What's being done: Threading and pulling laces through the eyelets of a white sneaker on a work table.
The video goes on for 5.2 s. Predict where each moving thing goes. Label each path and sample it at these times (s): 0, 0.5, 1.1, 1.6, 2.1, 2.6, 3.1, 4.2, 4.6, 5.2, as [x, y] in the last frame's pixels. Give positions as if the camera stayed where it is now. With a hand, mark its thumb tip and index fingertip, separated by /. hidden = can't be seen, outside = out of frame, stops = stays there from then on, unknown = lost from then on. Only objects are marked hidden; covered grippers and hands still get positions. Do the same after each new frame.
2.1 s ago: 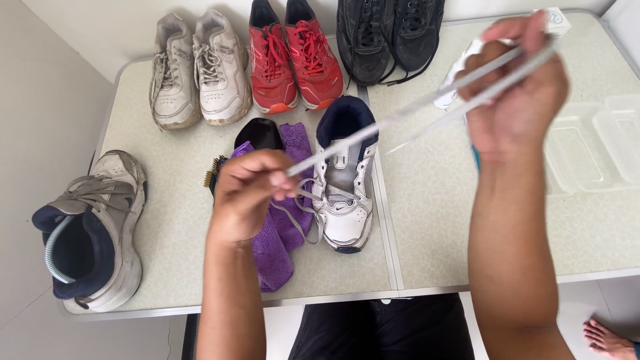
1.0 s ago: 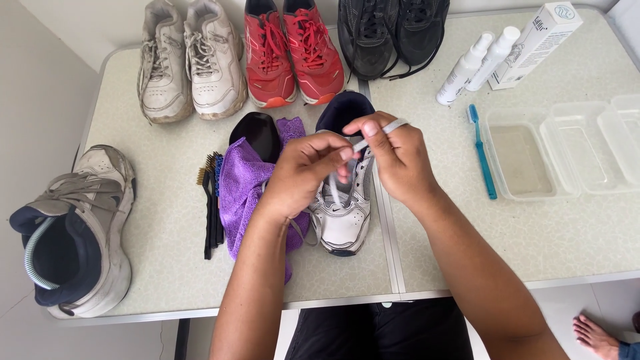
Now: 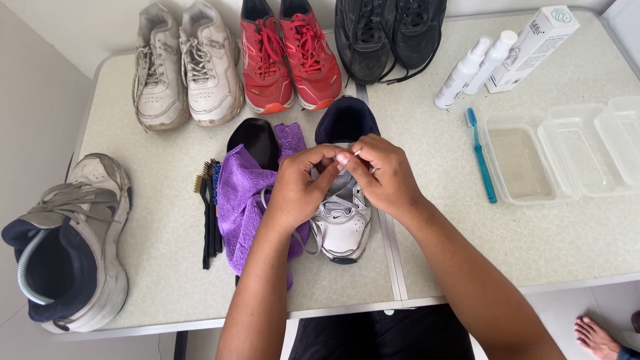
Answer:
grey shoelace: [340, 160] [340, 168] [347, 187] [351, 192] [353, 193] [354, 196] [353, 194] [334, 189] stops
left hand: [344, 162]/[351, 154] [343, 170]/[349, 168] [344, 185]/[347, 187] [342, 189]/[346, 192] [344, 193]/[344, 198] [345, 191]/[350, 196] [345, 194]/[345, 202] [286, 182]/[298, 170] [306, 192]/[315, 173] [306, 200]/[296, 167]
right hand: [342, 152]/[347, 164] [342, 156]/[351, 175] [352, 197]/[366, 196] [365, 193]/[360, 196] [362, 194]/[359, 197] [356, 195]/[358, 197] [364, 186]/[362, 193] [381, 178]/[397, 183] [363, 186]/[371, 182] [368, 180]/[371, 185]

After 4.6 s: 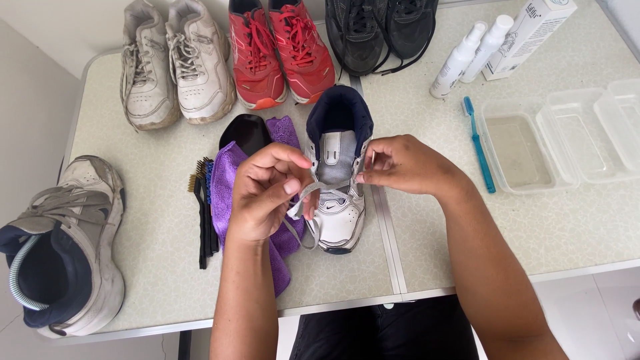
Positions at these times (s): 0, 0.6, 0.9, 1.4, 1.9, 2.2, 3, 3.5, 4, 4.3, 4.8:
grey shoelace: [327, 186] [328, 183] [330, 184] [331, 182] [337, 187] [341, 189] [339, 188] [342, 186] [340, 186] [340, 189] [337, 178]
left hand: [299, 187]/[307, 166] [299, 195]/[287, 161] [301, 186]/[279, 150] [308, 182]/[295, 141] [318, 186]/[309, 147] [314, 184]/[306, 146] [323, 185]/[317, 147] [322, 182]/[315, 147] [322, 179]/[319, 147] [326, 179]/[335, 146] [306, 180]/[322, 136]
right hand: [358, 178]/[367, 174] [364, 172]/[366, 177] [377, 166]/[383, 171] [366, 175]/[369, 186] [361, 179]/[367, 190] [377, 175]/[396, 176] [360, 183]/[369, 192] [374, 171]/[389, 178] [370, 174]/[382, 183] [361, 181]/[365, 194] [385, 160]/[397, 167]

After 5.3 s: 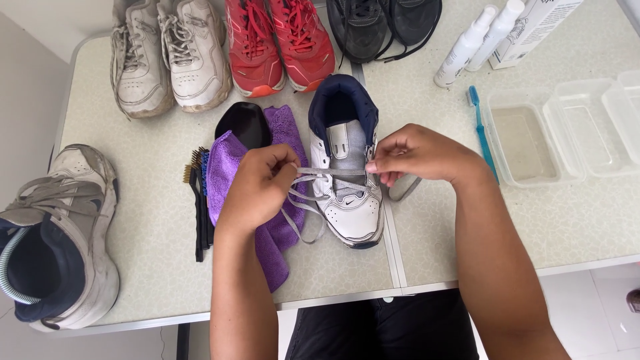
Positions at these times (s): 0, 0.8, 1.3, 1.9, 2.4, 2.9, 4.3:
grey shoelace: [335, 172] [346, 183] [350, 182] [369, 168] [353, 180] [361, 172] [358, 178]
left hand: [294, 168]/[303, 175] [327, 188]/[336, 191] [337, 192]/[344, 195] [341, 191]/[351, 195] [338, 179]/[349, 175] [336, 178]/[347, 179] [334, 178]/[319, 181]
right hand: [371, 170]/[377, 179] [366, 173]/[369, 182] [364, 178]/[367, 185] [401, 139]/[404, 150] [364, 175]/[369, 183] [392, 148]/[387, 159] [372, 159]/[391, 170]

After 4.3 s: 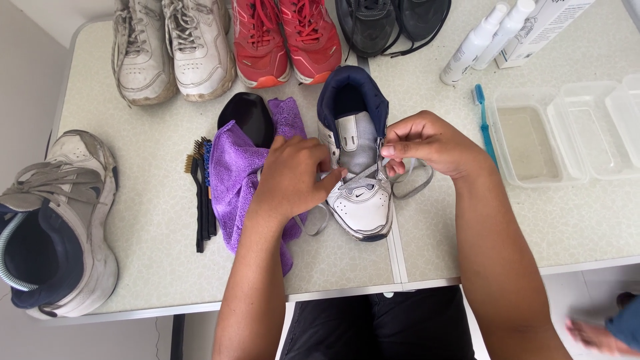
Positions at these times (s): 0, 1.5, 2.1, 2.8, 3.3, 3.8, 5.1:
white sneaker with navy lining: [356, 158] [371, 160] [372, 157] [376, 161] stops
grey shoelace: [366, 173] [393, 168] [409, 157] [428, 155] [444, 153] [392, 142] [367, 132]
left hand: [341, 172]/[326, 175] [311, 148]/[310, 170] [305, 128]/[303, 127] [346, 152]/[359, 138] [396, 191]/[392, 156] [387, 152]/[383, 147] [257, 120]/[276, 139]
right hand: [381, 155]/[400, 166] [452, 114]/[454, 135] [528, 119]/[524, 132] unknown

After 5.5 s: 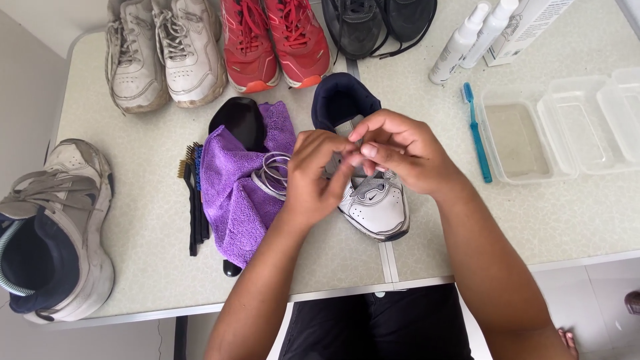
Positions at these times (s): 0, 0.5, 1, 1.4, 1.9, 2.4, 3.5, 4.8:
grey shoelace: [358, 152] [353, 149] [349, 155] [346, 146] [361, 133] [362, 175] [358, 159] [355, 165]
left hand: [355, 155]/[352, 153] [349, 150]/[351, 158] [331, 145]/[324, 171] [303, 141]/[307, 165] [299, 139]/[302, 162] [361, 164]/[356, 180] [348, 154]/[347, 172] [356, 158]/[347, 173]
right hand: [364, 152]/[354, 136] [367, 152]/[358, 137] [370, 154]/[362, 139] [382, 148]/[375, 136] [446, 106]/[441, 91] [362, 162]/[358, 168] [383, 134]/[374, 121] [358, 156]/[356, 166]

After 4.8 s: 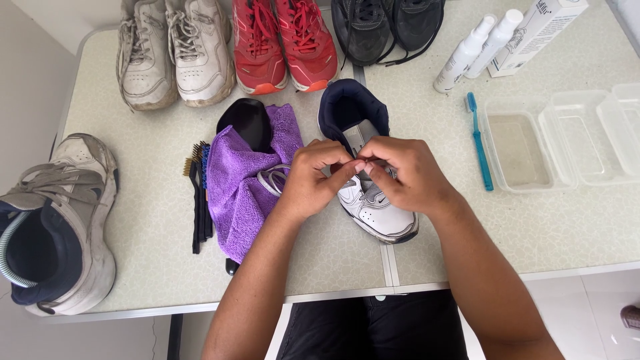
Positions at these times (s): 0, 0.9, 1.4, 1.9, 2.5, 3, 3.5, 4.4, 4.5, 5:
left hand: [363, 161]/[353, 175] [354, 159]/[344, 173] [347, 162]/[346, 172] [344, 168]/[349, 171] [347, 175]/[347, 169] [346, 167]/[347, 170] [341, 168]/[337, 176] [340, 169]/[337, 178] [337, 170]/[331, 180] [341, 168]/[339, 174]

